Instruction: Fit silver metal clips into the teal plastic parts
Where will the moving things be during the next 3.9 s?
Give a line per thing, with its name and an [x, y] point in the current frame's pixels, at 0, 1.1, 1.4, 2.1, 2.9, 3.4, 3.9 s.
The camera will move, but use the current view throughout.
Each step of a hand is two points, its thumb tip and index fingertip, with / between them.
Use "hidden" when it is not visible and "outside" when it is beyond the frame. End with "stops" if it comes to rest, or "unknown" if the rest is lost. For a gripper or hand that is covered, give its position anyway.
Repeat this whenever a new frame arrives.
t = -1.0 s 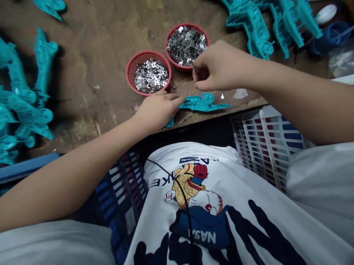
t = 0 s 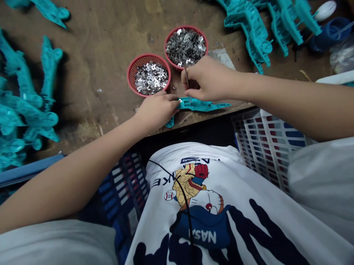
long teal plastic part: [169, 109] [169, 108] [169, 108] [167, 108] [168, 121] [164, 124] outside
thin silver metal strip: [187, 79] [185, 96] hidden hidden hidden hidden hidden
left hand: [176, 107]/[180, 108] [175, 109]/[180, 103] [175, 108]/[181, 103] [173, 108]/[175, 105] [176, 112]/[172, 114] [162, 89]/[159, 96] outside
right hand: [189, 90]/[180, 92] [190, 98]/[191, 100] [188, 98]/[190, 99] [191, 104]/[196, 101] [192, 122]/[191, 114] [192, 123]/[184, 113] [261, 4]/outside

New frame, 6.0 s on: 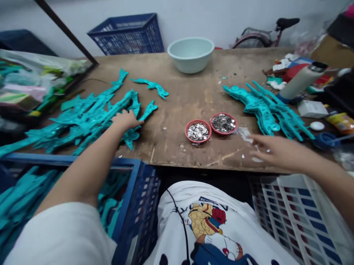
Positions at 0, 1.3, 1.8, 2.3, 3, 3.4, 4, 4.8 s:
long teal plastic part: [105, 125] [101, 138] [201, 157] [203, 154] [205, 151] [207, 150] [207, 150] [204, 152]
long teal plastic part: hidden [143, 123] [134, 120] [134, 120] [134, 120] [134, 120] [134, 120] hidden
left hand: [149, 121]/[134, 116] [131, 132]/[125, 132] [187, 160]/[184, 154] unknown

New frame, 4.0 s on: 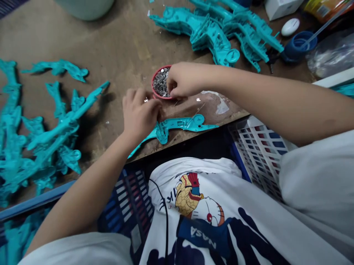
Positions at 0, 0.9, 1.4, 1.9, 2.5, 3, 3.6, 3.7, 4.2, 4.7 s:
long teal plastic part: [161, 129] [162, 132] [168, 131] [167, 132] [162, 131] [160, 132] [161, 132] [161, 131] [163, 135] [162, 136]
small silver metal clip: hidden hidden hidden hidden hidden [176, 81] [184, 111] [184, 111] [185, 107] [187, 110]
left hand: [157, 103]/[160, 106] [173, 138]/[182, 132] [173, 143]/[184, 134] [172, 143]/[183, 129] [169, 141]/[178, 127] [167, 139]/[173, 129] [170, 144]/[176, 132] [170, 143]/[176, 133] [170, 144]/[180, 137] [170, 142]/[178, 138]
right hand: [171, 98]/[170, 99] [174, 109]/[175, 113] [182, 118]/[185, 122] [178, 102]/[175, 99] [179, 94]/[178, 96] [172, 91]/[171, 85] [186, 112]/[183, 113] [187, 110]/[182, 112] [187, 106]/[189, 108] [187, 109]/[189, 109]

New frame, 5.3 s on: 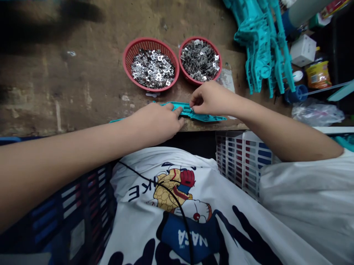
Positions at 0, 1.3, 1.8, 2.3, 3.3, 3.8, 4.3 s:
left hand: [171, 127]/[176, 125] [172, 127]/[176, 125] [172, 127]/[176, 126] [170, 123]/[171, 124] [171, 120]/[175, 100] [172, 113]/[175, 100] [170, 112]/[177, 100]
right hand: [193, 109]/[189, 109] [189, 111]/[188, 111] [205, 86]/[203, 87] [202, 94]/[198, 94] unknown

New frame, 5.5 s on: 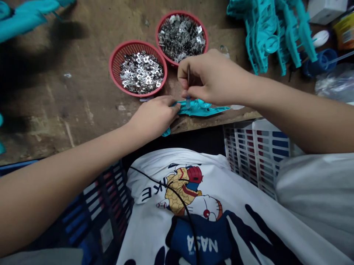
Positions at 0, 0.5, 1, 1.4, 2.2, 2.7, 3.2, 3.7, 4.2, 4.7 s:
long teal plastic part: hidden [164, 115] [162, 114] [169, 75] [202, 16] [208, 17] stops
long teal plastic part: outside outside outside outside outside [146, 117] [153, 112] [156, 112] stops
right hand: [187, 92]/[182, 94] [196, 83]/[191, 82] [195, 120]/[182, 95] [225, 91]/[226, 71] [214, 51]/[225, 44] unknown

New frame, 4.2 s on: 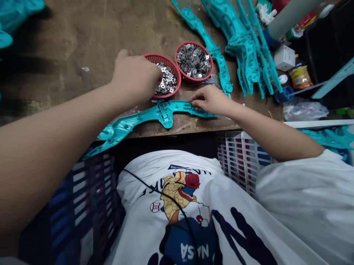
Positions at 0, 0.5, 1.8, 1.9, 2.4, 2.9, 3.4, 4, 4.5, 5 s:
thin silver metal strip: hidden hidden hidden hidden hidden [192, 91] [188, 93] [189, 108] stops
left hand: [154, 79]/[152, 88] [158, 81]/[157, 89] [179, 113]/[180, 112] [177, 119]/[177, 117] [177, 126]/[178, 126] [176, 125]/[175, 124] [174, 110]/[172, 115] [172, 110]/[175, 103] [171, 111]/[177, 102] [170, 110]/[176, 99]
right hand: [190, 104]/[187, 105] [191, 105]/[185, 103] [187, 97]/[185, 98] [187, 100]/[185, 101] [187, 108]/[184, 110] [196, 88]/[199, 90] [199, 99]/[199, 97] [200, 110]/[196, 109] [202, 108]/[195, 108] [198, 108]/[196, 105]

